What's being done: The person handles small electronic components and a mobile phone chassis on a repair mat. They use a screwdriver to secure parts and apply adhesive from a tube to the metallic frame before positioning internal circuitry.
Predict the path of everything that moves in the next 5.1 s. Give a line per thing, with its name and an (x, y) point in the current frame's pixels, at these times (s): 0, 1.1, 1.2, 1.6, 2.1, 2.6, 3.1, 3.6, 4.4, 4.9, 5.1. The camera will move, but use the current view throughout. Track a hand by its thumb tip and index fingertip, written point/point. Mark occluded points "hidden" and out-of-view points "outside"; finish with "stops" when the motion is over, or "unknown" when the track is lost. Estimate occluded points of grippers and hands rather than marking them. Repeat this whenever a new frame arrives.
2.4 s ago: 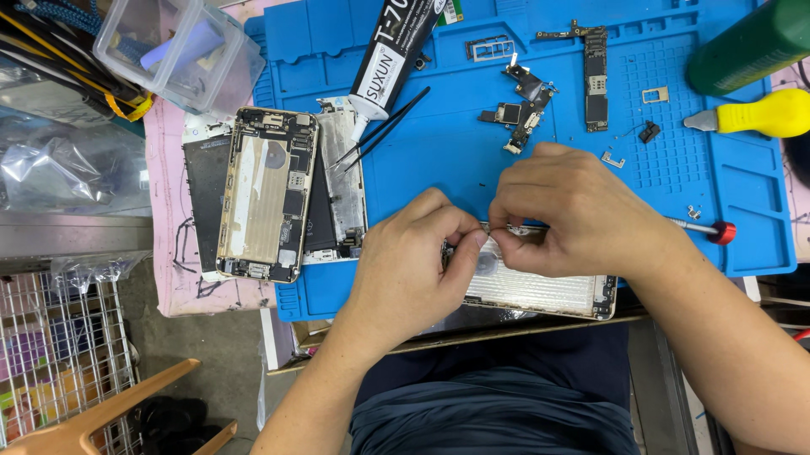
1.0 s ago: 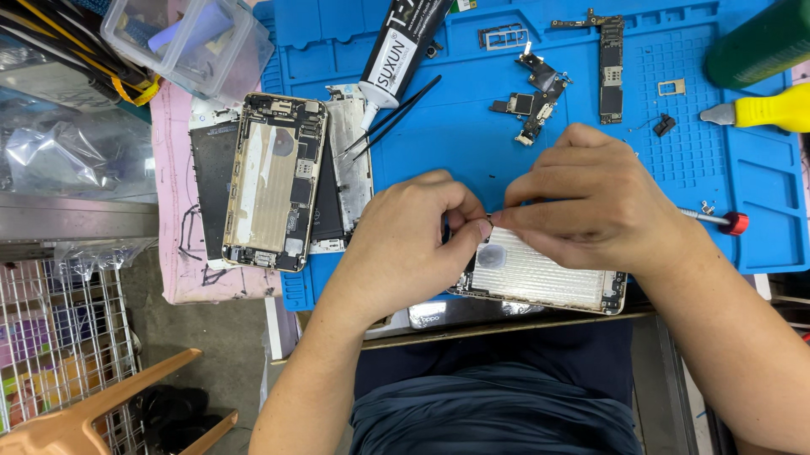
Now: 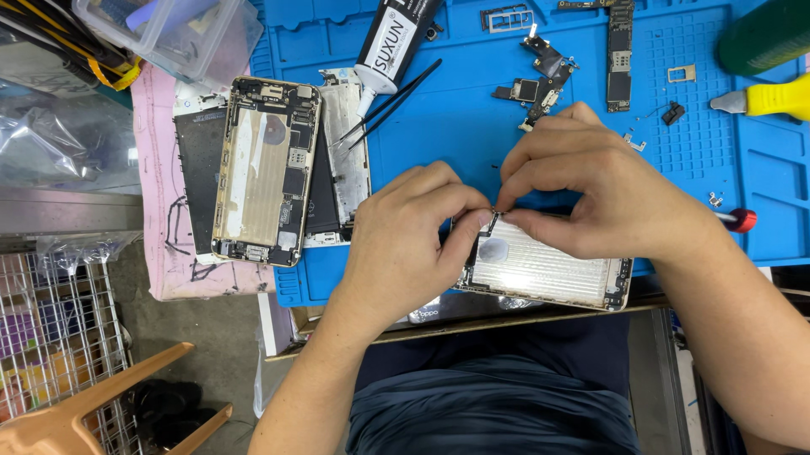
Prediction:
precision screwdriver with red cap: (721, 216) (721, 216) (721, 216) (721, 216) (721, 216) (721, 216) (721, 216) (696, 247) (651, 330) (592, 390) (578, 403)
left hand: (489, 214)/(480, 215) (484, 218)/(477, 218) (484, 218)/(474, 217) (485, 224)/(472, 222) (483, 212)/(470, 213) (478, 285)/(473, 211) (482, 322)/(492, 202) (508, 327)/(521, 253) (550, 298)/(547, 302) (478, 343)/(472, 340) (485, 351)/(483, 347)
right hand: (511, 230)/(508, 215) (546, 170)/(525, 166) (548, 158)/(530, 154) (529, 192)/(517, 179) (506, 225)/(516, 213) (539, 229)/(542, 207) (714, 241)/(736, 212) (689, 232)/(709, 222) (643, 302)/(650, 295) (594, 362)/(606, 348) (585, 370)/(596, 357)

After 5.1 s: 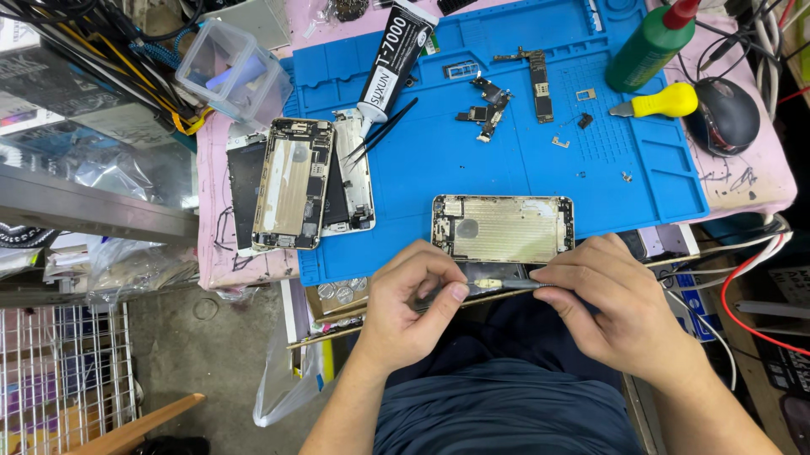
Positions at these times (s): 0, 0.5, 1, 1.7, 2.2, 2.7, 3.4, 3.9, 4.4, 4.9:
empty silver phone chassis: (502, 229) (502, 229) (502, 229) (502, 229) (502, 229) (505, 225) (505, 226) (507, 228) (509, 225) (510, 207)
precision screwdriver with red cap: (520, 284) (520, 282) (519, 279) (529, 287) (567, 252) (544, 242) (539, 242) (530, 251) (533, 239) (511, 223)
left hand: (461, 286)/(459, 283) (458, 284)/(456, 282) (457, 282)/(454, 280) (461, 280)/(464, 271) (440, 219)/(445, 201) (460, 196)/(462, 191) (452, 201)/(462, 195) (446, 206)/(462, 200) (454, 204)/(458, 196) (455, 202)/(453, 195)
right hand: (539, 292)/(541, 274) (539, 292)/(543, 274) (537, 289)/(542, 272) (536, 297)/(559, 282) (561, 256)/(578, 245) (543, 251)/(556, 239) (539, 252)/(551, 244) (529, 261)/(543, 255) (536, 244)/(551, 240) (514, 238)/(525, 232)

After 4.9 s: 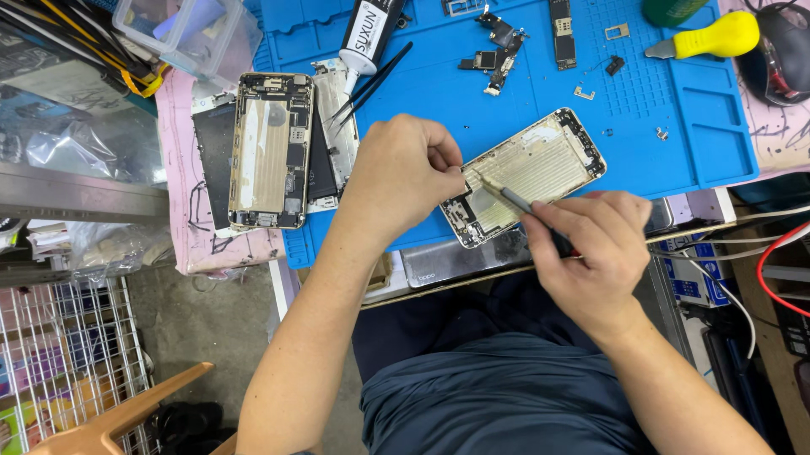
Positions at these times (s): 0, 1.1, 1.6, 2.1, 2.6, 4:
right hand: (525, 215)/(538, 209) (519, 214)/(529, 213) (519, 212)/(529, 211) (515, 210)/(527, 203) (513, 203)/(529, 199) (519, 217)/(540, 189)

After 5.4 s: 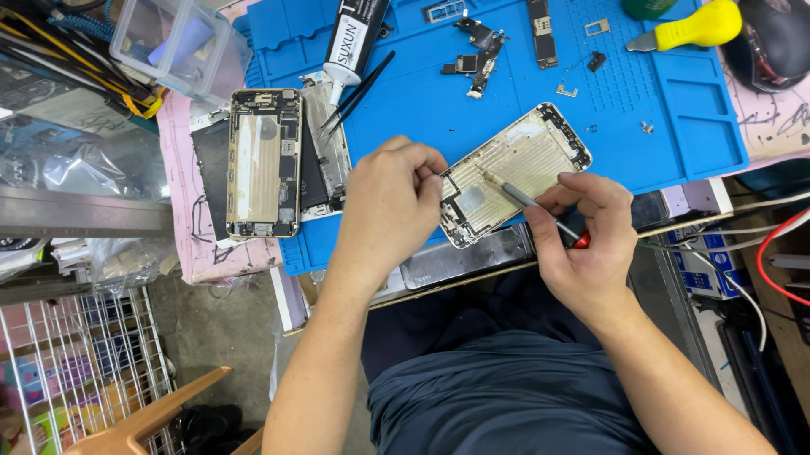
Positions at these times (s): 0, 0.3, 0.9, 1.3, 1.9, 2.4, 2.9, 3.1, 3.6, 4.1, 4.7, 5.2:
precision screwdriver with red cap: (533, 206) (538, 206) (519, 225) (521, 232) (523, 236) (523, 239) (516, 254) (514, 258) (516, 260) (527, 261) (534, 244) (492, 213)
left hand: (432, 179)/(441, 171) (434, 182)/(442, 156) (438, 207)/(445, 186) (458, 219)/(457, 194) (462, 228)/(468, 207) (465, 234)/(478, 212) (449, 253)/(466, 234) (448, 250)/(448, 242) (440, 245)/(442, 237) (451, 233)/(449, 228) (420, 205)/(425, 189) (416, 192)/(422, 173)
right hand: (531, 208)/(571, 177) (530, 213)/(572, 176) (519, 236)/(551, 204) (525, 240)/(553, 212) (538, 242)/(561, 213) (540, 240)/(559, 210) (525, 256)/(548, 222) (520, 261)/(545, 226) (522, 268)/(553, 232) (527, 268)/(563, 244) (526, 247)/(571, 229) (487, 214)/(505, 197)

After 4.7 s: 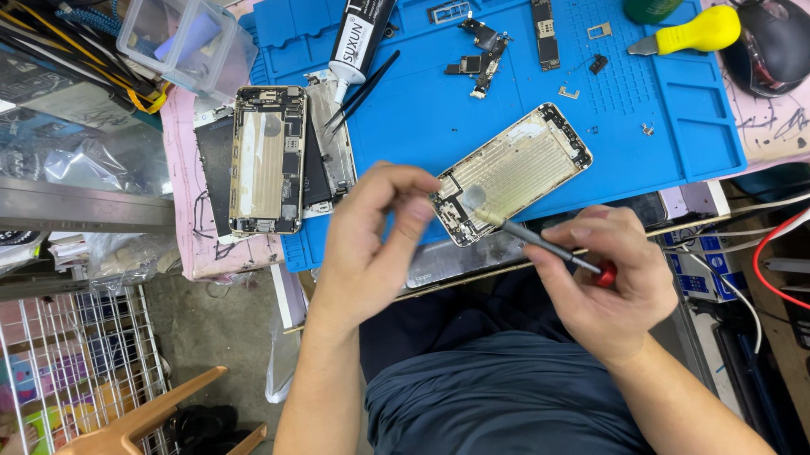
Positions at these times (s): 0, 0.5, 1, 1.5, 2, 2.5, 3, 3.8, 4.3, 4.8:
empty silver phone chassis: (510, 174) (505, 171) (505, 171) (503, 168) (501, 155) (502, 155) (503, 156) (521, 135) (523, 166) (507, 156)
precision screwdriver with red cap: (540, 243) (498, 211) (498, 209) (480, 211) (484, 207) (489, 206) (487, 207) (729, 72) (721, 79) (701, 84)
left hand: (428, 201)/(433, 186) (423, 189)/(430, 171) (424, 189)/(430, 173) (425, 192)/(431, 171) (428, 191)/(432, 172) (427, 190)/(433, 171) (427, 193)/(433, 172) (518, 223)/(459, 116) (474, 227)/(487, 100) (427, 149)/(427, 121)
right hand: (532, 246)/(578, 227) (493, 213)/(512, 196) (493, 210)/(511, 195) (477, 216)/(487, 199) (493, 215)/(505, 185) (499, 212)/(508, 183) (497, 206)/(505, 190) (728, 95)/(741, 94) (722, 99)/(740, 86) (710, 97)/(734, 77)

